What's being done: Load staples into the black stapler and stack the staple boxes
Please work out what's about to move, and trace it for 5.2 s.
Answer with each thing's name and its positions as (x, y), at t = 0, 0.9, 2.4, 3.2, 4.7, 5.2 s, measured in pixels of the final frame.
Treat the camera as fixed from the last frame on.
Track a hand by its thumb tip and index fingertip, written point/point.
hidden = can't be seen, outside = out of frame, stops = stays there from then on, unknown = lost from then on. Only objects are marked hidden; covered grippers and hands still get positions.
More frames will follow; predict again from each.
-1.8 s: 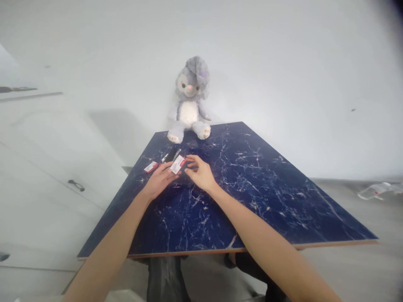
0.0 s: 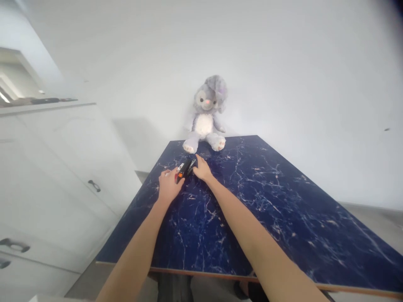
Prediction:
black stapler with orange button: (186, 169) (193, 172) (206, 176) (222, 178) (211, 183) (214, 180)
red and white staple box: (171, 175) (171, 175) (171, 175) (171, 175) (238, 165) (232, 180)
white staple box with stapler picture: hidden (186, 166) (191, 172) (225, 212) stops
left hand: (183, 178)/(179, 168) (188, 179)/(183, 173) (189, 176)/(192, 168) (205, 177)/(207, 173) (203, 188)/(201, 179) (202, 186)/(201, 177)
right hand: (196, 167)/(196, 155) (201, 174)/(198, 166) (211, 177)/(211, 172) (228, 184)/(230, 180) (236, 170)/(233, 169) (227, 185)/(223, 177)

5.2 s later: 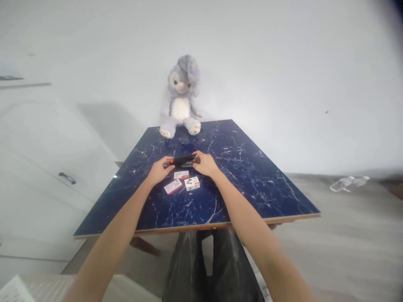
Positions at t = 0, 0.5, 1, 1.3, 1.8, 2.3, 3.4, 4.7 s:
black stapler with orange button: (183, 161) (182, 162) (182, 162) (182, 164) (182, 163) (184, 165) (182, 164) (171, 164)
red and white staple box: (173, 187) (173, 187) (173, 187) (173, 187) (173, 187) (173, 187) (173, 187) (183, 162)
right hand: (196, 164)/(192, 158) (192, 167)/(191, 159) (194, 166)/(194, 159) (191, 167)/(194, 166) (193, 167)/(194, 166) (191, 169)/(194, 167) (205, 167)/(204, 166) (185, 167)/(186, 161)

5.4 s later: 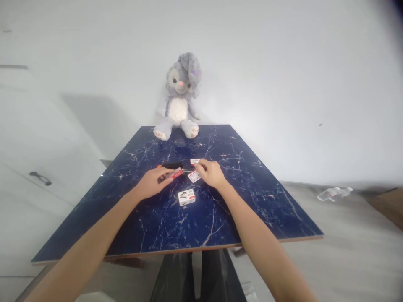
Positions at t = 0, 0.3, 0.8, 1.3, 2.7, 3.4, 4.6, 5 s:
red and white staple box: (174, 174) (173, 172) (177, 170) (177, 173) (169, 169) (167, 169) (172, 179) (172, 182)
red and white staple box: (195, 176) (190, 185) stops
left hand: (171, 179)/(174, 172) (169, 178)/(172, 168) (169, 174)/(170, 163) (169, 174)/(174, 166) (163, 172)/(164, 165) (164, 172)/(165, 166) (170, 175)/(173, 174) (175, 177)/(176, 175)
right hand: (197, 164)/(201, 171) (190, 171)/(195, 174) (182, 175)/(180, 166) (182, 175)/(182, 163) (183, 174)/(185, 164) (185, 175)/(185, 164) (182, 181)/(178, 171) (180, 180)/(178, 182)

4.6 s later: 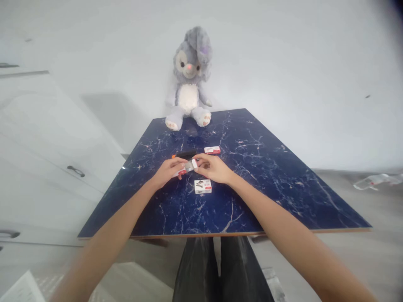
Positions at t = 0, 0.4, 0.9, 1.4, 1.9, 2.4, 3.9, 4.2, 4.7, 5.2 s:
red and white staple box: (187, 168) (187, 169) (188, 160) (190, 159) (181, 163) (186, 174) (183, 180) stops
silver strip of staples: hidden hidden hidden hidden hidden (217, 146) (203, 159) (203, 160) (203, 161) (206, 160)
left hand: (185, 164)/(188, 163) (190, 166)/(191, 164) (184, 160)/(186, 158) (186, 161)/(187, 156) (188, 166)/(188, 160) (194, 178)/(195, 172) (178, 161)/(179, 154) (178, 161)/(179, 154) (178, 161)/(179, 154) (178, 166)/(177, 155)
right hand: (197, 170)/(193, 159) (195, 168)/(193, 170) (207, 151)/(202, 149) (200, 156)/(196, 157) (195, 163)/(189, 161) (216, 148)/(220, 148) (206, 162)/(206, 159) (206, 162)/(206, 159) (206, 162)/(206, 161) (214, 153)/(216, 152)

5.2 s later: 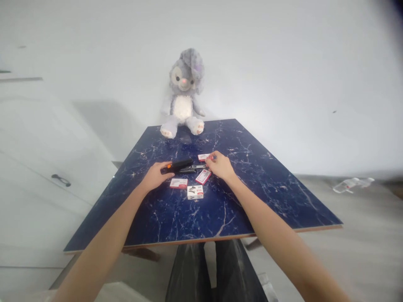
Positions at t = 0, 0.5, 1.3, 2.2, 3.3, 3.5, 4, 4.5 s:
black stapler with orange button: (179, 166) (181, 168) (185, 168) (193, 169) (195, 169) stops
red and white staple box: (179, 183) (179, 183) (179, 183) (179, 183) (181, 181) (183, 181) (188, 178) hidden
red and white staple box: (203, 176) (203, 176) (203, 176) (203, 176) (203, 176) (205, 182) (207, 164) (186, 172)
left hand: (174, 174)/(172, 163) (175, 175)/(174, 167) (177, 176)/(177, 167) (184, 178)/(186, 170) (178, 177)/(179, 174) (180, 185)/(181, 172) (185, 178)/(187, 169) (187, 188)/(183, 162)
right hand: (208, 161)/(209, 160) (204, 166)/(207, 163) (199, 168)/(204, 167) (204, 163)/(208, 169) (203, 171)/(204, 173) (201, 178)/(204, 175) (206, 170)/(209, 164) (188, 181)/(186, 172)

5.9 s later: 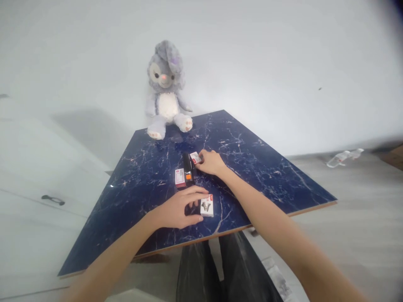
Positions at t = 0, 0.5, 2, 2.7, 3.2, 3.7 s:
red and white staple box: (195, 158) (197, 162) (179, 176) stops
white staple box with stapler picture: (207, 206) (206, 207) (206, 207) (213, 214) (208, 203) (179, 165)
left hand: (200, 217)/(211, 197) (178, 181)/(181, 182) (185, 188)/(186, 170) (205, 224)/(214, 210) (210, 209)/(216, 187) (172, 162)/(179, 161)
right hand: (197, 164)/(199, 157) (195, 168)/(197, 156) (192, 157)/(191, 159) stops

